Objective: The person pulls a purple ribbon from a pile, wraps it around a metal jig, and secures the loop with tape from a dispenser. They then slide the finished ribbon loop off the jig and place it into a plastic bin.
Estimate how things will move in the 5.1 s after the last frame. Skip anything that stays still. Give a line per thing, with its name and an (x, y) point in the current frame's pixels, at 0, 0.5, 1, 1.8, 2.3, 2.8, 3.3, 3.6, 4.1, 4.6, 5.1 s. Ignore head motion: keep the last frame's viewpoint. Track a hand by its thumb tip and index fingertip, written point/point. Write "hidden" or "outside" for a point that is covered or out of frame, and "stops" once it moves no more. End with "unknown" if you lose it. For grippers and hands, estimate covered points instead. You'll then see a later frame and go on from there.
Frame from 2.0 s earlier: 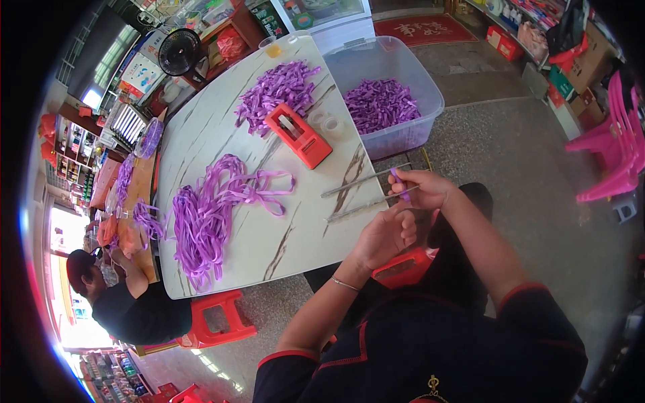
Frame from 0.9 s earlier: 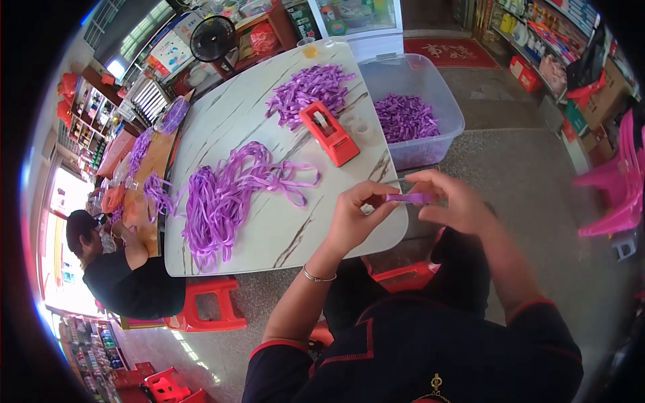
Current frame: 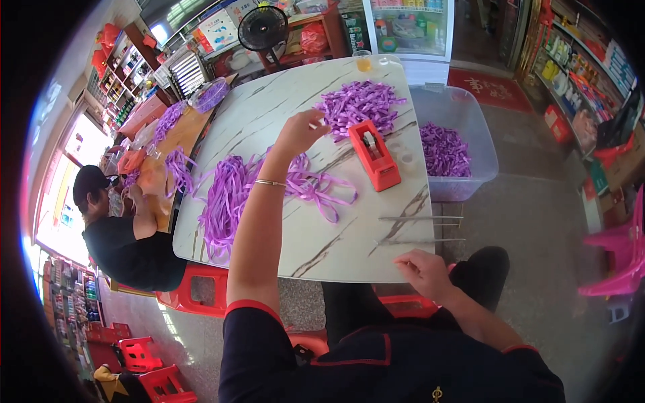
purple ribbon loop: hidden hidden (326, 184) (365, 177) (448, 192) (434, 287) (446, 271) (434, 250) (413, 261) (438, 268) (410, 289)
left hand: (327, 126)/(321, 115) (316, 190)/(312, 187) (283, 167)/(276, 165) (306, 196)/(298, 175) (284, 184)/(274, 168) (415, 245)/(431, 249) (430, 251)/(439, 260) (430, 250)/(437, 253) (371, 236)/(380, 252) (370, 274)/(369, 287) (399, 287)/(394, 300)
right hand: (400, 267)/(400, 263) (400, 266)/(399, 261) (355, 204)/(350, 199) (425, 146)/(420, 141) (446, 160)/(439, 155) (434, 234)/(431, 214) (449, 246)/(445, 234) (441, 264)/(437, 247) (447, 310)/(445, 304) (492, 265)/(500, 237) (430, 287)/(425, 275)

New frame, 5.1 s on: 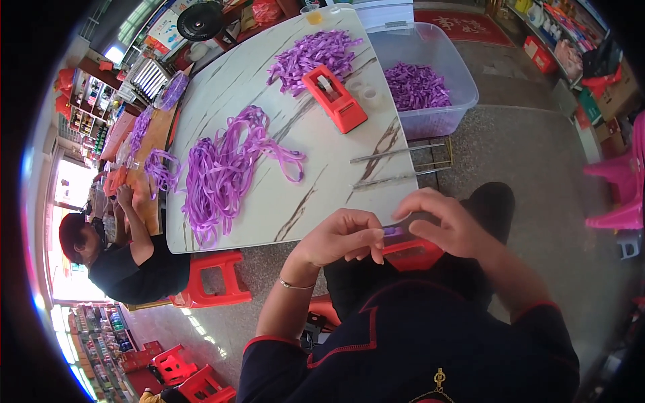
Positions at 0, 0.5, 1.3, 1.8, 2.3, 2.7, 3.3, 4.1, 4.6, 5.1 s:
purple ribbon loop: (392, 232) (417, 249) (431, 154) (429, 164) (437, 208) (441, 215) (442, 215) (423, 107) (426, 165) (434, 195)
left hand: (379, 231)/(377, 246) (408, 249)/(405, 257) (416, 139)/(415, 136) (423, 146)/(417, 143) (424, 145)/(417, 144) (422, 143)/(415, 141) (423, 144)/(416, 142) (418, 152)/(415, 149) (421, 142)/(418, 140) (427, 159)/(420, 150)
right hand: (415, 226)/(407, 212) (426, 243)/(427, 254) (434, 161)/(429, 167) (430, 163)/(424, 168) (451, 269)/(447, 270) (453, 299)/(452, 297) (451, 299)/(448, 298) (422, 45)/(405, 50) (409, 127)/(406, 133) (443, 244)/(436, 240)

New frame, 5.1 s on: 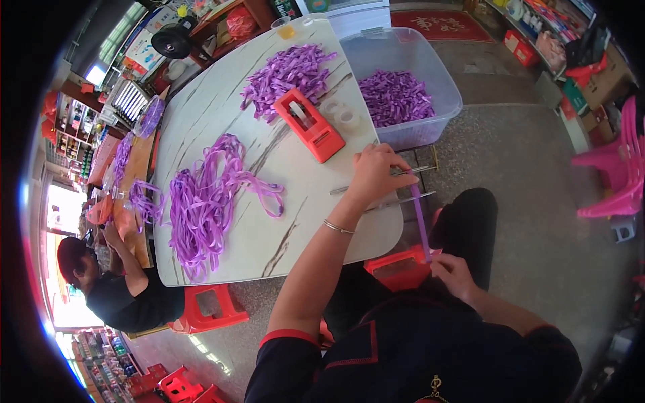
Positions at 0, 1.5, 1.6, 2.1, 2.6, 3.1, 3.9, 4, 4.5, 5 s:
purple ribbon loop: (420, 217) (411, 185) (411, 184) (412, 183) (412, 187) (414, 189) (413, 189) (413, 189) (416, 193) (418, 194)
left hand: (411, 182)/(404, 172) (408, 173)/(402, 169) (408, 173)/(403, 167) (409, 216)/(417, 205) (407, 220)/(416, 206) (411, 220)/(419, 201) (414, 223)/(423, 204) (411, 222)/(419, 203) stops
right hand: (433, 264)/(425, 260) (418, 196)/(415, 193) (416, 197)/(413, 195) (416, 197)/(412, 199) (432, 168)/(427, 181) (311, 124)/(317, 126) (341, 145)/(349, 145) (363, 151)/(367, 152) (417, 178)/(422, 180) (423, 182)/(422, 174)

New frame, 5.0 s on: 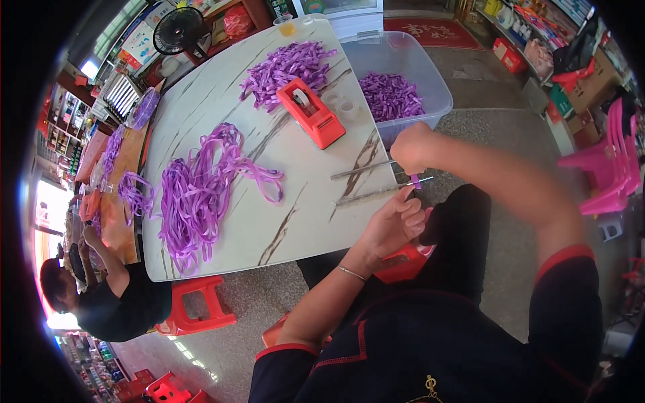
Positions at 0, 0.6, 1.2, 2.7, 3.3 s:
right hand: (419, 170)/(418, 164) (416, 170)/(428, 155) (402, 170)/(390, 174) (402, 176)/(396, 180) (415, 166)/(414, 177)

